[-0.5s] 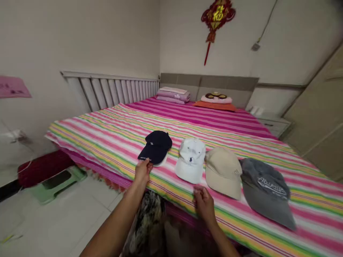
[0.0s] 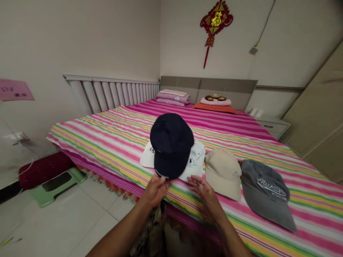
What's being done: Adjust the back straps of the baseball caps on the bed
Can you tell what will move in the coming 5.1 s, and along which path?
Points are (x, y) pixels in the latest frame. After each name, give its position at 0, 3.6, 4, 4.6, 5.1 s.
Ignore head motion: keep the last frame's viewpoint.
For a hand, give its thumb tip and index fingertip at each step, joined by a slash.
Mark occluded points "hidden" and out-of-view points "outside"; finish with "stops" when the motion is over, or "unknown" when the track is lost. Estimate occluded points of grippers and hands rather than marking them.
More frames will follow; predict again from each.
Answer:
navy baseball cap: (171, 144) (226, 209) (214, 221) (217, 237) (215, 243)
left hand: (166, 177)/(166, 168) (190, 157)/(203, 162) (192, 176)/(195, 171) (207, 190)/(204, 183) (216, 191)/(219, 190)

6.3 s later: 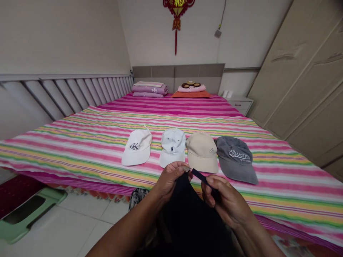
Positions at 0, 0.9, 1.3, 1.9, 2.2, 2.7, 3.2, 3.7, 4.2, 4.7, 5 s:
left hand: (186, 168)/(188, 168) (188, 174)/(188, 169) (187, 174)/(187, 169) (188, 175)/(188, 170) (190, 178)/(190, 172) (189, 175)/(189, 170) (187, 174)/(187, 170) (184, 173)/(186, 170) (183, 173)/(186, 170) (186, 176)/(187, 172) (187, 177)/(186, 167)
right hand: (206, 178)/(209, 191) (196, 174)/(199, 184) (195, 174)/(200, 185) (192, 175)/(196, 182) (192, 175)/(197, 186) (193, 173)/(197, 187) (193, 176)/(194, 181) (193, 175)/(199, 187) (190, 175)/(195, 186) (189, 174)/(194, 182) (190, 177)/(196, 177)

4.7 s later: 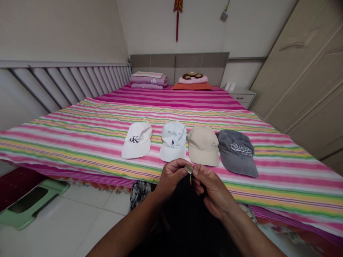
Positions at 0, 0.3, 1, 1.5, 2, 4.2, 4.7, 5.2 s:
navy baseball cap: (191, 218) (191, 218) (189, 220) (190, 222) (189, 222) (172, 178) (178, 186) (210, 170)
left hand: (189, 170)/(189, 166) (190, 171)/(188, 161) (191, 174)/(187, 159) (191, 175)/(187, 167) (190, 175)/(186, 170) unknown
right hand: (192, 168)/(197, 176) (193, 171)/(198, 171) (193, 175)/(196, 183) (196, 171)/(194, 176) (194, 175)/(200, 173) (210, 166)/(197, 169) (204, 190)/(197, 182) (244, 196)/(233, 182)

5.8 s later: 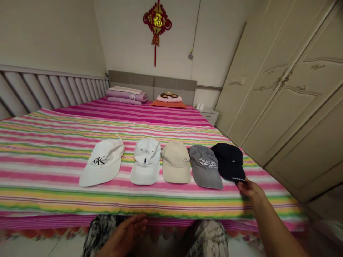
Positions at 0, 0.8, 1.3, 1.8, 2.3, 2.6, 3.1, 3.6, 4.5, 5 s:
navy baseball cap: (229, 161) (226, 169) stops
white CK baseball cap: (103, 161) (103, 162) (114, 159) (167, 206) (164, 231) (164, 238) (163, 249) (153, 256) (151, 253) (153, 253)
left hand: (140, 215)/(145, 214) (92, 186)/(92, 185) (114, 198)/(112, 188) (134, 219)/(141, 216) (141, 195)/(146, 192) (141, 199)/(147, 197) (149, 201)/(153, 199) (160, 201)/(161, 196) (152, 192)/(156, 190) (155, 193)/(158, 189)

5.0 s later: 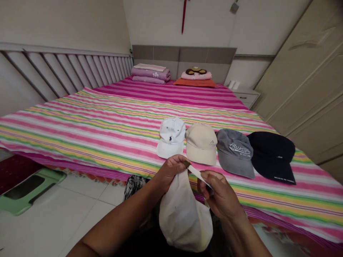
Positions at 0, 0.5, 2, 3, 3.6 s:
left hand: (187, 166)/(187, 164) (187, 169)/(187, 165) (189, 176)/(188, 167) (186, 178)/(186, 170) (175, 168)/(188, 172)
right hand: (201, 172)/(202, 185) (199, 172)/(199, 184) (194, 175)/(197, 183) (192, 178)/(193, 185) (191, 177)/(192, 184)

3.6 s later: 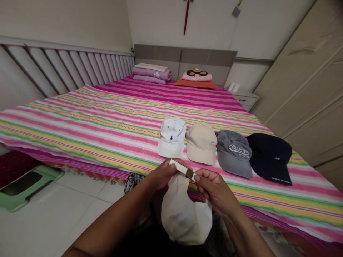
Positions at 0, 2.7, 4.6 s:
white CK baseball cap: (185, 211) (188, 182) (142, 130)
left hand: (177, 166)/(190, 170) (168, 165)/(181, 168) (134, 130)/(135, 128)
right hand: (193, 175)/(194, 182) (214, 156)/(206, 154) (201, 187)/(195, 182)

